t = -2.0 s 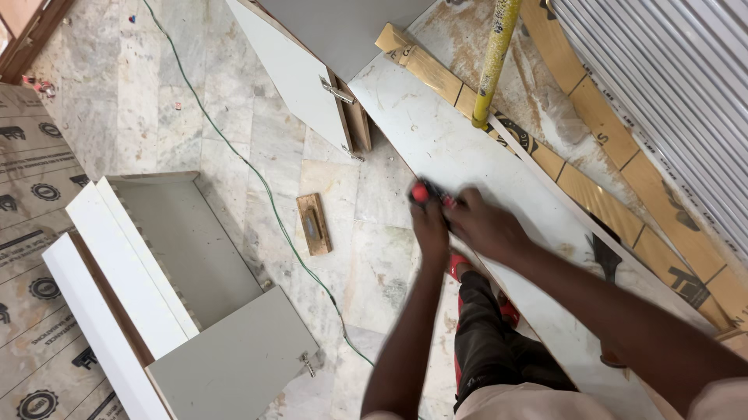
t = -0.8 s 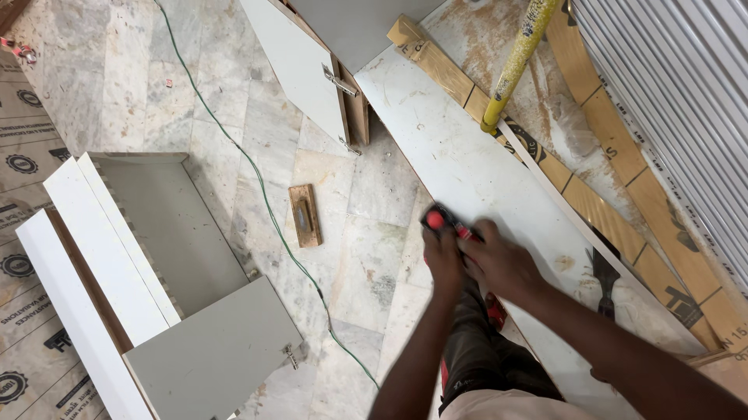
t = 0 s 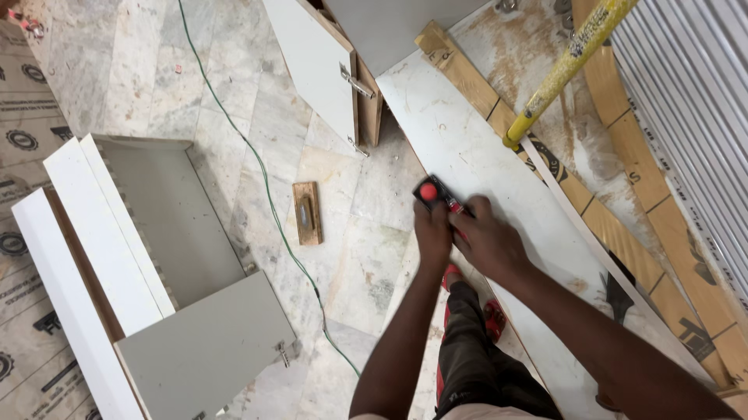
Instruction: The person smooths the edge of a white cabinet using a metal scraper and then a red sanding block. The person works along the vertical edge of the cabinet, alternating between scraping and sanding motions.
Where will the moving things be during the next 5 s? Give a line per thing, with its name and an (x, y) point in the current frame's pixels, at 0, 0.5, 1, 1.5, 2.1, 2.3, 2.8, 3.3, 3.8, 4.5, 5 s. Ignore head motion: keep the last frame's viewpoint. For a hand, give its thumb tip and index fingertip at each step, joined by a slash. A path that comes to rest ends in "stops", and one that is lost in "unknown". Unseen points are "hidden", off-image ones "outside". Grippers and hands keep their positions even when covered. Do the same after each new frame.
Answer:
black hand plane with red knob: (448, 205) (407, 131) (426, 160) (418, 154) (400, 106) (411, 132) (441, 199) (436, 174) (429, 184) (482, 266) (426, 141)
left hand: (439, 208)/(438, 201) (402, 133)/(408, 129) (419, 157)/(422, 157) (410, 151)/(415, 146) (393, 110)/(395, 98) (405, 129)/(407, 118) (433, 197)/(431, 188) (428, 171)/(425, 161) (422, 181)/(420, 176) (471, 265)/(460, 239) (416, 141)/(405, 124)
right hand: (455, 239)/(452, 221) (412, 159)/(412, 141) (433, 191)/(431, 172) (423, 181)/(423, 162) (404, 138)/(404, 120) (415, 158)/(415, 141) (450, 228)/(448, 209) (445, 200)/(443, 183) (439, 212)/(438, 197) (487, 301)/(483, 276) (429, 173)/(430, 158)

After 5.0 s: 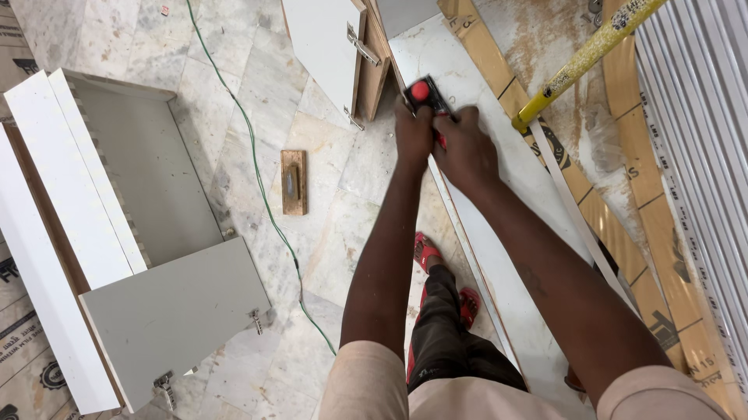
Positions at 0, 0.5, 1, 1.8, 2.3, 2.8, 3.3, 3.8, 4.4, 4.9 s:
black hand plane with red knob: (436, 111) (468, 232) (455, 184) (424, 98) (463, 216) (415, 78) (455, 199) (404, 71) (493, 290) (449, 152)
left hand: (424, 111)/(415, 91) (457, 227)/(457, 211) (443, 179)/(439, 159) (414, 100)/(415, 87) (451, 214)/(448, 198) (407, 80)/(410, 75) (443, 197)/(442, 184) (400, 76)/(406, 67) (481, 284)/(475, 268) (441, 150)/(435, 146)
right hand: (436, 144)/(439, 128) (469, 268)/(468, 243) (457, 219)/(458, 195) (425, 134)/(426, 115) (463, 251)/(462, 226) (417, 110)/(418, 90) (457, 231)/(455, 210) (406, 104)/(407, 83) (492, 323)/(492, 299) (453, 188)/(455, 168)

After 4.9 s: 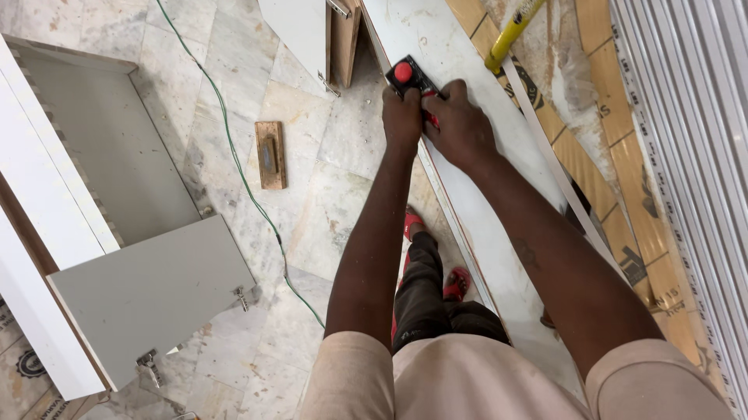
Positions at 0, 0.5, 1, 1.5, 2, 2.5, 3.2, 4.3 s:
black hand plane with red knob: (421, 91) (492, 287) (442, 147) (500, 305) (443, 147) (490, 283) (465, 224) (477, 250)
left hand: (412, 92)/(406, 90) (479, 284)/(474, 271) (431, 143)/(434, 146) (489, 297)/(486, 286) (431, 144)/(432, 146) (478, 282)/(471, 265) (457, 218)/(454, 215) (467, 247)/(465, 238)
right hand: (425, 127)/(426, 105) (494, 319)/(492, 299) (451, 180)/(450, 163) (505, 339)/(500, 316) (449, 184)/(448, 164) (492, 314)/(488, 294) (475, 255)/(472, 233) (479, 282)/(477, 262)

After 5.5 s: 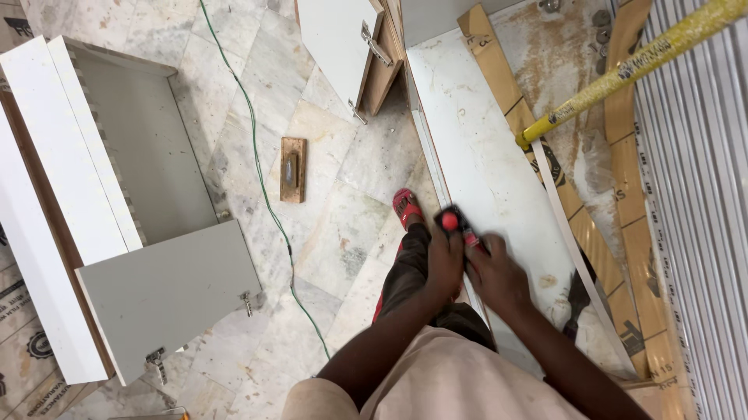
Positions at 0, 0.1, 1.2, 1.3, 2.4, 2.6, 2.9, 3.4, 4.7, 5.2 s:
black hand plane with red knob: (465, 238) (449, 181) (433, 98) (432, 89) (429, 105) (431, 95) (426, 100) (423, 92) (518, 402) (468, 344)
left hand: (455, 232)/(448, 227) (440, 176)/(435, 178) (425, 97)/(422, 103) (422, 90)/(421, 94) (421, 100)/(417, 109) (421, 94)/(418, 102) (419, 96)/(413, 106) (415, 91)/(410, 99) (442, 185)/(436, 197) (437, 171)/(435, 177)
right hand: (468, 264)/(467, 247) (452, 209)/(452, 192) (433, 131)/(434, 111) (430, 121)/(432, 101) (427, 133)/(430, 111) (425, 127)/(428, 108) (424, 127)/(427, 108) (418, 119)/(421, 99) outside/(525, 391) (473, 368)/(472, 342)

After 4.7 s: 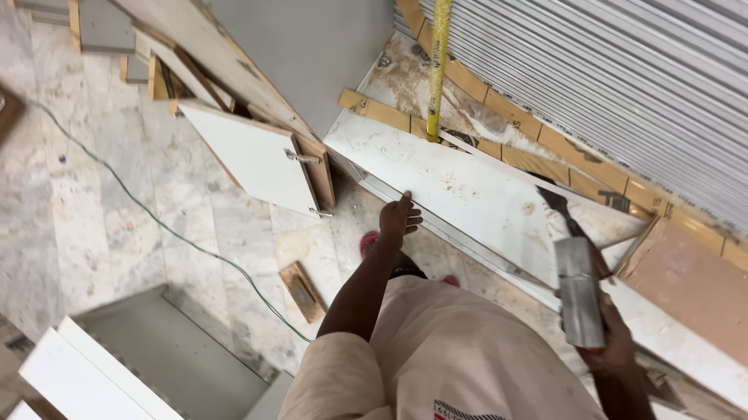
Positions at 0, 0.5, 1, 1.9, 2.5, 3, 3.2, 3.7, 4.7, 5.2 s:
black hand plane with red knob: (579, 292) (508, 277) (451, 210) (440, 216) (378, 177) (401, 186) (375, 168) (403, 191) (359, 160) (419, 203)
left hand: (407, 196)/(411, 208) (397, 190)/(399, 195) (400, 191)/(401, 198) (438, 215)/(436, 225) (379, 175)/(380, 187) (399, 185)/(395, 197) (377, 169)/(376, 182) (405, 191)/(401, 203) (361, 164)/(360, 170) (418, 211)/(410, 212)
right hand: (609, 297)/(577, 282) (523, 288)/(510, 275) (444, 229)/(458, 212) (453, 236)/(437, 203) (395, 188)/(376, 161) (415, 197)/(395, 169) (395, 183)/(375, 155) (418, 201)/(398, 175) (375, 173)/(355, 143) (431, 220)/(415, 187)

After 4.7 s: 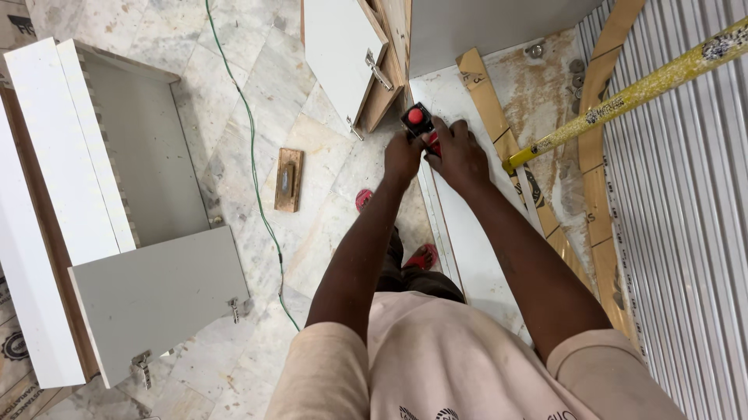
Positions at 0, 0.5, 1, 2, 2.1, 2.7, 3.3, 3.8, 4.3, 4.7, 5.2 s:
black hand plane with red knob: (427, 133) (443, 219) (439, 197) (445, 231) (437, 194) (446, 229) (440, 207) (444, 211) (443, 223) (444, 182) (524, 293)
left hand: (425, 137)/(419, 140) (437, 224)/(430, 217) (440, 198)/(426, 196) (443, 234)/(428, 231) (435, 197)/(420, 195) (445, 234)/(429, 232) (444, 211)/(423, 211) (446, 213)/(425, 213) (444, 224)/(428, 225) (424, 167)/(418, 173) (437, 185)/(430, 195)
right hand: (430, 160)/(437, 117) (441, 244)/(454, 205) (436, 222)/(449, 184) (442, 257)/(451, 216) (433, 216)/(442, 179) (442, 254)/(452, 213) (438, 233)/(448, 192) (444, 235)/(448, 196) (444, 246)/(449, 208) (439, 191)/(451, 156) (543, 308)/(534, 298)

